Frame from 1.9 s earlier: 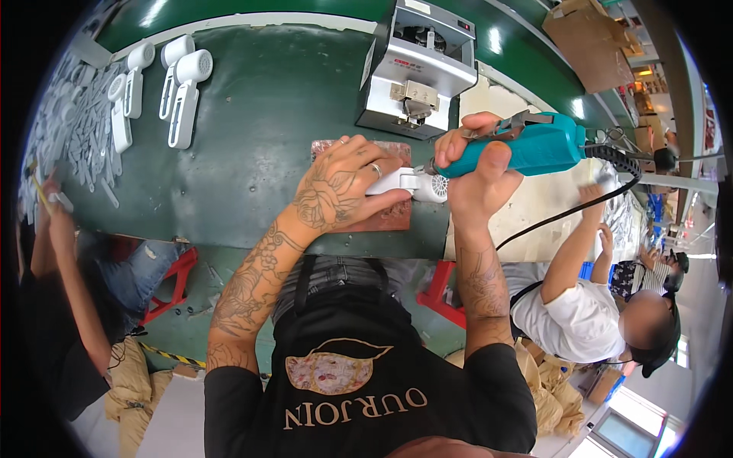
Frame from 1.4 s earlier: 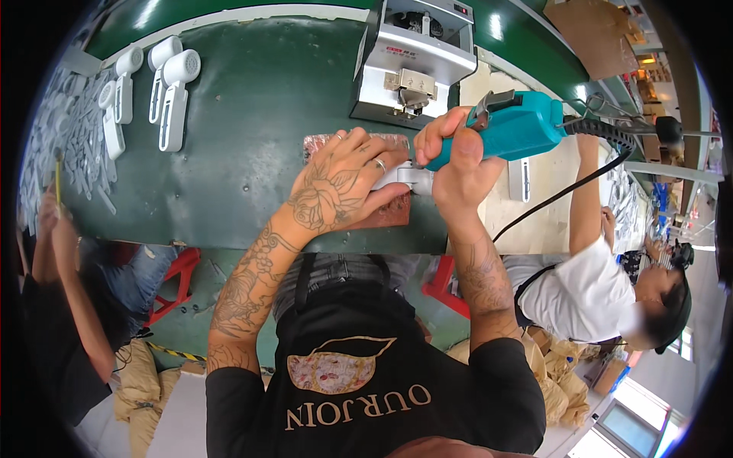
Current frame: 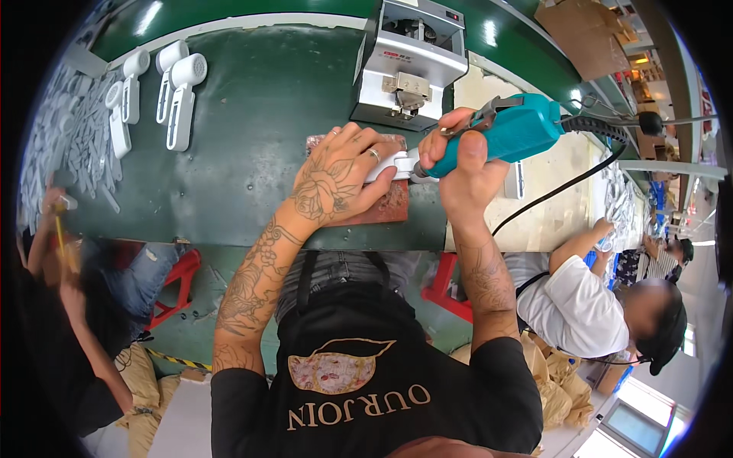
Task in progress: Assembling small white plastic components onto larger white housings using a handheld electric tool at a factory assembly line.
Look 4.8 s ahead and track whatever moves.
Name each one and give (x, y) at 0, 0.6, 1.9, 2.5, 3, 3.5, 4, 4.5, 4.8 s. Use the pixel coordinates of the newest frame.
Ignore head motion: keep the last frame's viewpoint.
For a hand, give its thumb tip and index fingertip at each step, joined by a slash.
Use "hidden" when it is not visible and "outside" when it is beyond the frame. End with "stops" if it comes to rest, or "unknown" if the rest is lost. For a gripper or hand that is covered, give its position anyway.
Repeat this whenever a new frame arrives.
teal electric screwdriver: (499, 135) (490, 136) (545, 275) (558, 213) (481, 59) (500, 104) (482, 112) (481, 99) (497, 63)
white handheld fan housing: (395, 166) (399, 162) (232, 98) (232, 98) (232, 98) hidden hidden hidden hidden
white handheld fan housing: (514, 175) (514, 175) (506, 141) (411, 177) (396, 172) stops
left hand: (387, 171)/(395, 146) (389, 168)/(393, 143) (508, 159)/(493, 141) (395, 183)/(390, 166) (395, 185)/(393, 154) (395, 185)/(387, 154) (393, 187)/(385, 157) (394, 184)/(382, 155) (391, 181)/(388, 154)
right hand: (471, 136)/(443, 122) (451, 139)/(436, 135) (532, 292)/(508, 248) (563, 227)/(512, 166) (451, 49)/(434, 49) (469, 96)/(441, 88) (456, 111)/(432, 102) (449, 97)/(431, 102) (464, 50)/(444, 47)

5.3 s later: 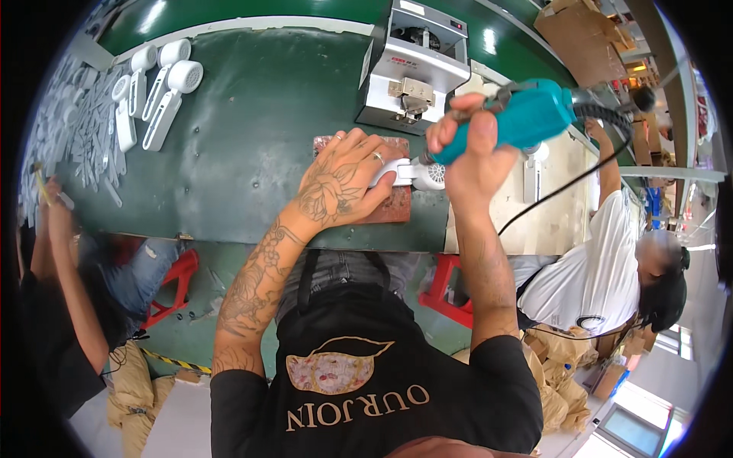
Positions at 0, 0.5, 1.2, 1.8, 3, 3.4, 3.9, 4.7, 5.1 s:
teal electric screwdriver: (508, 120) (494, 149) (528, 209) (537, 255) (535, 230) (520, 90) (485, 73) (504, 123) (506, 129)
white handheld fan housing: (401, 173) (397, 174) (395, 192) (209, 108) stops
white handheld fan housing: (534, 169) (534, 169) (534, 169) (534, 169) (454, 183) (417, 174) (403, 164) (406, 170) (406, 172)
left hand: (387, 178)/(387, 157) (387, 178)/(397, 155) (364, 202)/(367, 180) (485, 165)/(474, 148) (418, 182)/(410, 170) (398, 189)/(400, 163) (394, 183)/(392, 154) (394, 177)/(399, 155) (391, 176)/(398, 157)
right hand: (480, 107)/(454, 101) (465, 147)/(443, 137) (531, 215)/(487, 183) (525, 275)/(500, 230) (524, 234)/(504, 203) (507, 81)/(466, 65) (454, 58)/(435, 67) (491, 132)/(439, 105) unknown

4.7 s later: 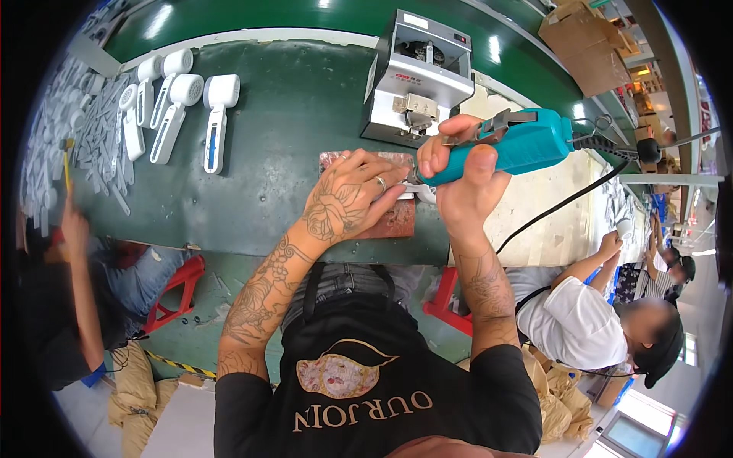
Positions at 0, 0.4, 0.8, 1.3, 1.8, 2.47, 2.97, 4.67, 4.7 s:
teal electric screwdriver: (506, 145) (508, 151) (510, 156) (503, 149) (492, 142) (491, 90) (503, 160) (541, 279) (541, 280)
white handheld fan housing: (409, 191) (410, 193) (407, 190) (406, 190) (405, 188) (408, 187) (404, 185) (198, 115) (198, 115)
left hand: (398, 193)/(404, 170) (396, 191)/(403, 173) (402, 199)/(403, 174) (404, 203)/(403, 174) (403, 200)/(401, 171) (397, 194)/(404, 173) (395, 190)/(404, 168) (531, 185)/(505, 161) (532, 183)/(506, 159)

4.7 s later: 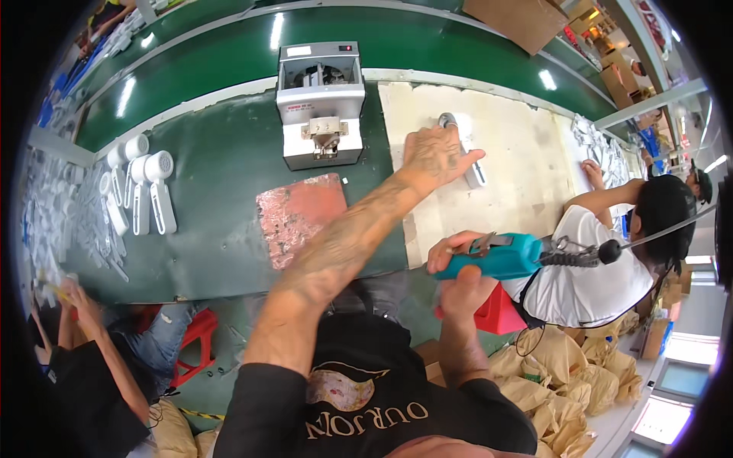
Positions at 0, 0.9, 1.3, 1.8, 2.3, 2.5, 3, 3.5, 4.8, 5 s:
teal electric screwdriver: (493, 258) (453, 170) (352, 83) (382, 121) (369, 133) (369, 133) (355, 82) (393, 140) (495, 138) (445, 93)
white handheld fan housing: (465, 152) (336, 208) (322, 211) (325, 207) (327, 206) (327, 207) (328, 209) (331, 207) (238, 195) (163, 194)
left hand: (477, 158)/(446, 144) (332, 208)/(328, 190) (338, 219)/(333, 190) (340, 218)/(333, 190) (339, 219)/(329, 192) (339, 219)/(328, 191) (322, 226)/(331, 191) (327, 214)/(332, 190) (244, 215)/(234, 196) (172, 207)/(163, 189)
right hand: (474, 276)/(454, 238) (446, 181)/(397, 159) (320, 85)/(318, 92) (350, 122)/(340, 126) (341, 144)/(339, 148) (335, 144)/(338, 150) (323, 82)/(320, 91) (364, 141)/(348, 141) (521, 126)/(474, 101) (436, 77)/(418, 74)

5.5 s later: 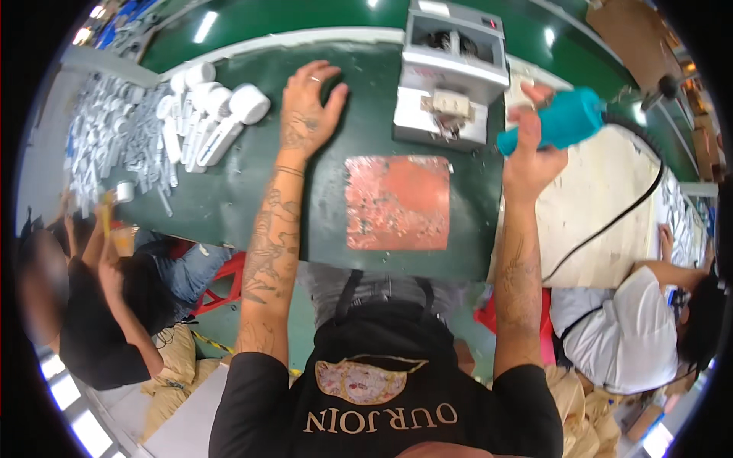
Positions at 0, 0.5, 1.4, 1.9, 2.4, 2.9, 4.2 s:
teal electric screwdriver: (552, 123) (558, 137) (550, 143) (543, 149) (535, 150) (530, 152) (528, 154)
left hand: (340, 88)/(332, 70) (315, 89)/(325, 76) (335, 91)/(334, 87) (338, 96)/(336, 88) (348, 105)/(346, 96) stops
right hand: (525, 111)/(536, 102) (534, 119)/(535, 91) (515, 127)/(525, 100) (502, 138)/(512, 106) (491, 146)/(499, 107) (486, 147)/(497, 107) (481, 145)/(493, 108)

